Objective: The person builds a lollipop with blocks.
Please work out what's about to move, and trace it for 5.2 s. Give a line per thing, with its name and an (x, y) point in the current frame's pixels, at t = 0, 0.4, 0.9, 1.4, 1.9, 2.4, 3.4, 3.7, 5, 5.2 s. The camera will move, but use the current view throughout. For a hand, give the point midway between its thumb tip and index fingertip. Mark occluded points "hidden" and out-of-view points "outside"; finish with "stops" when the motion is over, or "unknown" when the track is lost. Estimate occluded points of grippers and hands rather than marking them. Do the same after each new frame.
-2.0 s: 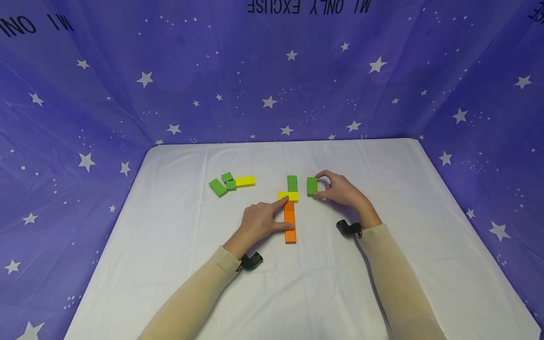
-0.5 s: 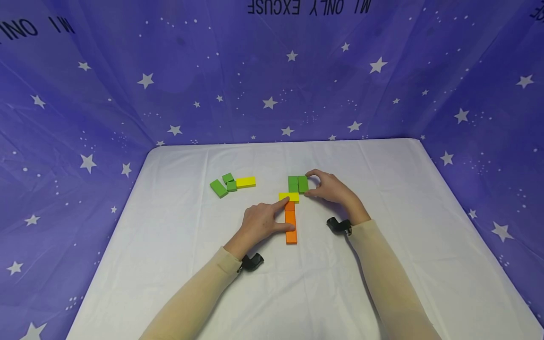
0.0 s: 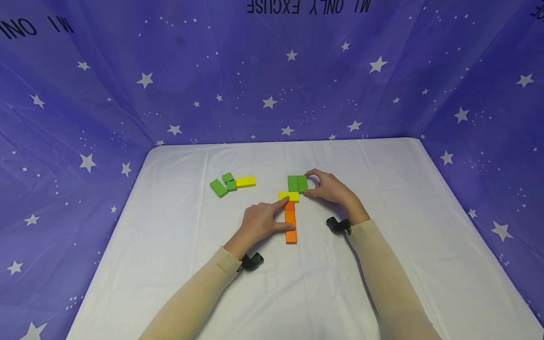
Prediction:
left hand: (291, 214) (291, 214) (291, 214) (291, 214) (291, 213) (290, 211) (249, 186) (239, 184) (226, 189) (225, 189)
right hand: (304, 185) (303, 183) (295, 189) (292, 199) (290, 203) stops

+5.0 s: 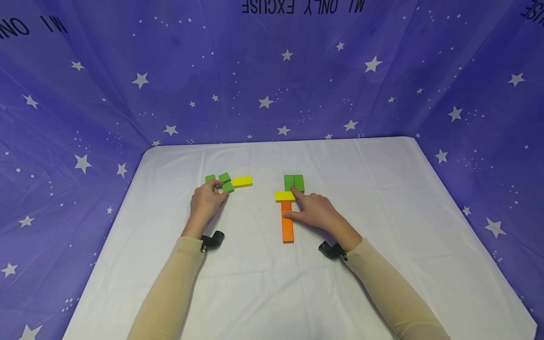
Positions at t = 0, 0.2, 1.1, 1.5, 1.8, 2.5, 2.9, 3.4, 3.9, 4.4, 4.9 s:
small green cube: (228, 187) (228, 187) (246, 182) (262, 184) (270, 182) (278, 185) stops
left hand: (223, 188) (222, 189) (243, 186) (259, 186) (267, 185) (274, 186) (276, 187) (276, 187) (276, 186) (261, 173) (239, 167)

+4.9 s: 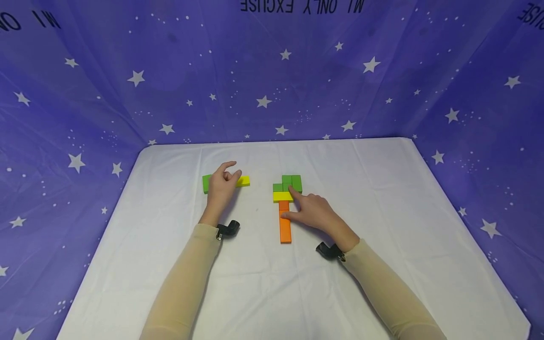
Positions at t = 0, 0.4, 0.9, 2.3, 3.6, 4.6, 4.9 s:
small green cube: (222, 178) (222, 178) (221, 177) (233, 167) (272, 177) (277, 179) (278, 179)
left hand: (237, 167) (227, 168) (218, 174) (229, 169) (268, 178) (273, 179) (273, 179)

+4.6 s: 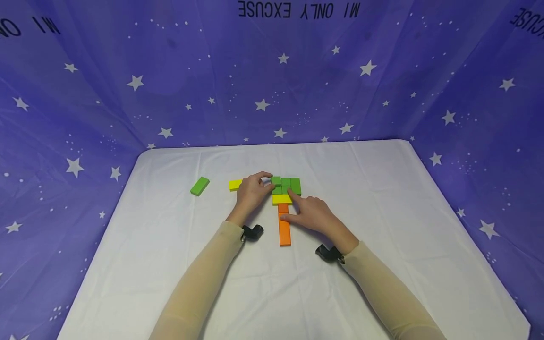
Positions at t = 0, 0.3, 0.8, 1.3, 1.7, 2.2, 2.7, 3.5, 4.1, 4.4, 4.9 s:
left hand: (272, 181) (272, 182) (272, 181) (270, 179) (249, 170) (211, 168) (191, 174) (195, 182) (199, 186) stops

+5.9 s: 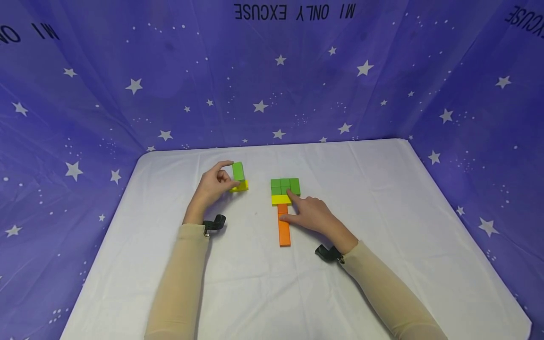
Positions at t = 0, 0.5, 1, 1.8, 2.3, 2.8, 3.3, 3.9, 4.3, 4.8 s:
green rectangular block: (238, 172) (252, 175) (263, 182) (266, 187) stops
left hand: (234, 173) (250, 176) (261, 183) (263, 189) (262, 189) (263, 189) (263, 189) (257, 183) (238, 176) (228, 181)

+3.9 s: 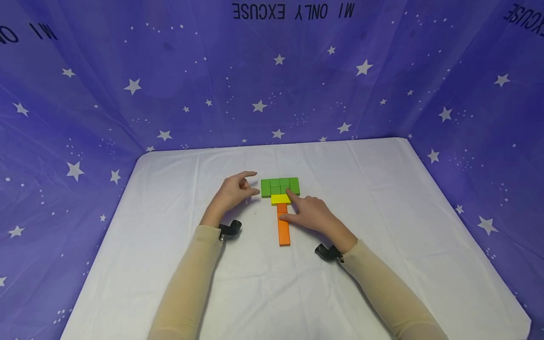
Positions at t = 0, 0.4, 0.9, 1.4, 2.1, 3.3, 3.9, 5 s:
yellow rectangular block: (236, 185) (236, 185) (236, 185) (238, 186) (240, 185) (250, 168) (263, 169) (277, 172)
left hand: (256, 183) (237, 175) (228, 180) (228, 187) (231, 185) (240, 170) (254, 169) (268, 172)

